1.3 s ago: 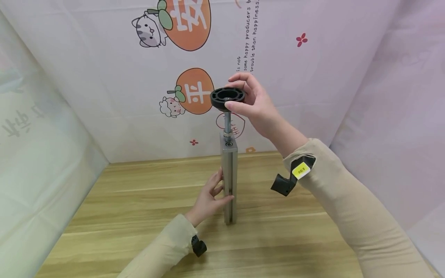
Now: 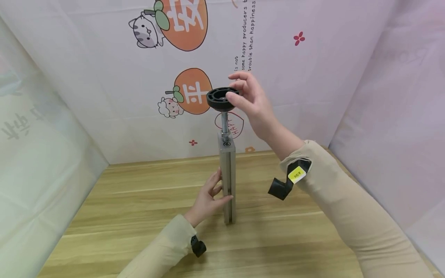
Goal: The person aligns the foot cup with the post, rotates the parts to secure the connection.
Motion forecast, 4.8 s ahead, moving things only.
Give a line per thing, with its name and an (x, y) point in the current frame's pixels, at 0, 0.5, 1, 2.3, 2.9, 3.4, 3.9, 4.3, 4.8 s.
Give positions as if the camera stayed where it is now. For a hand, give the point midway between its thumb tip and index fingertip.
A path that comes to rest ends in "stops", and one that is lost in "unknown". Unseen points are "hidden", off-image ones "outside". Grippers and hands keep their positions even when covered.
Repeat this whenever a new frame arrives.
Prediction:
right hand: (232, 87) (227, 88) (228, 91) (226, 97) (225, 95) (227, 90) (232, 81) (230, 85) (231, 89)

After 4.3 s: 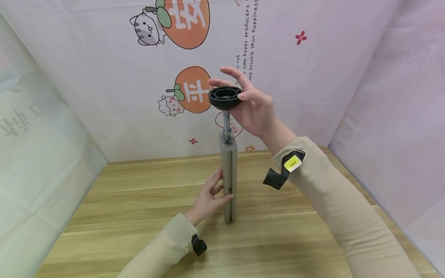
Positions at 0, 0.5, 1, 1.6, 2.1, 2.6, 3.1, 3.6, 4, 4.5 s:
right hand: (232, 83) (234, 88) (236, 91) (229, 94) (226, 92) (231, 88) (227, 92) stops

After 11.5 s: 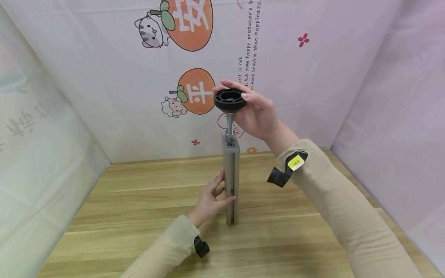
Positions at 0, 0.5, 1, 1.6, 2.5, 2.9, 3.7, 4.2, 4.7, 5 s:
right hand: (234, 90) (235, 94) (229, 100) (226, 101) (232, 98) (230, 92) (230, 94) (230, 97) (226, 93) (226, 90)

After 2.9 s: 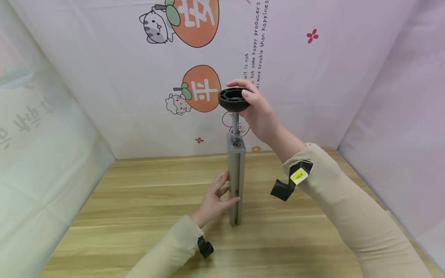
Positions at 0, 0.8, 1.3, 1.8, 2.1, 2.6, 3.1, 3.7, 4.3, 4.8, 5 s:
right hand: (237, 90) (238, 92) (238, 95) (234, 91) (234, 88) (242, 86) (248, 80) (244, 83) (242, 91) (242, 95) (240, 96)

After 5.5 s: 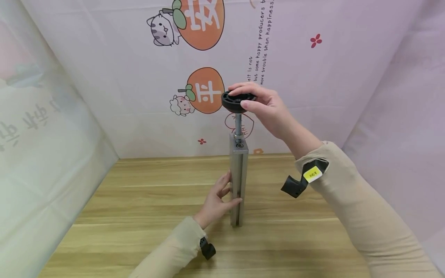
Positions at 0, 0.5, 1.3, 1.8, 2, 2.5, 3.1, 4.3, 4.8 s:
right hand: (242, 100) (237, 101) (232, 100) (253, 92) (255, 91) (247, 92) (244, 90) (238, 100) (231, 102)

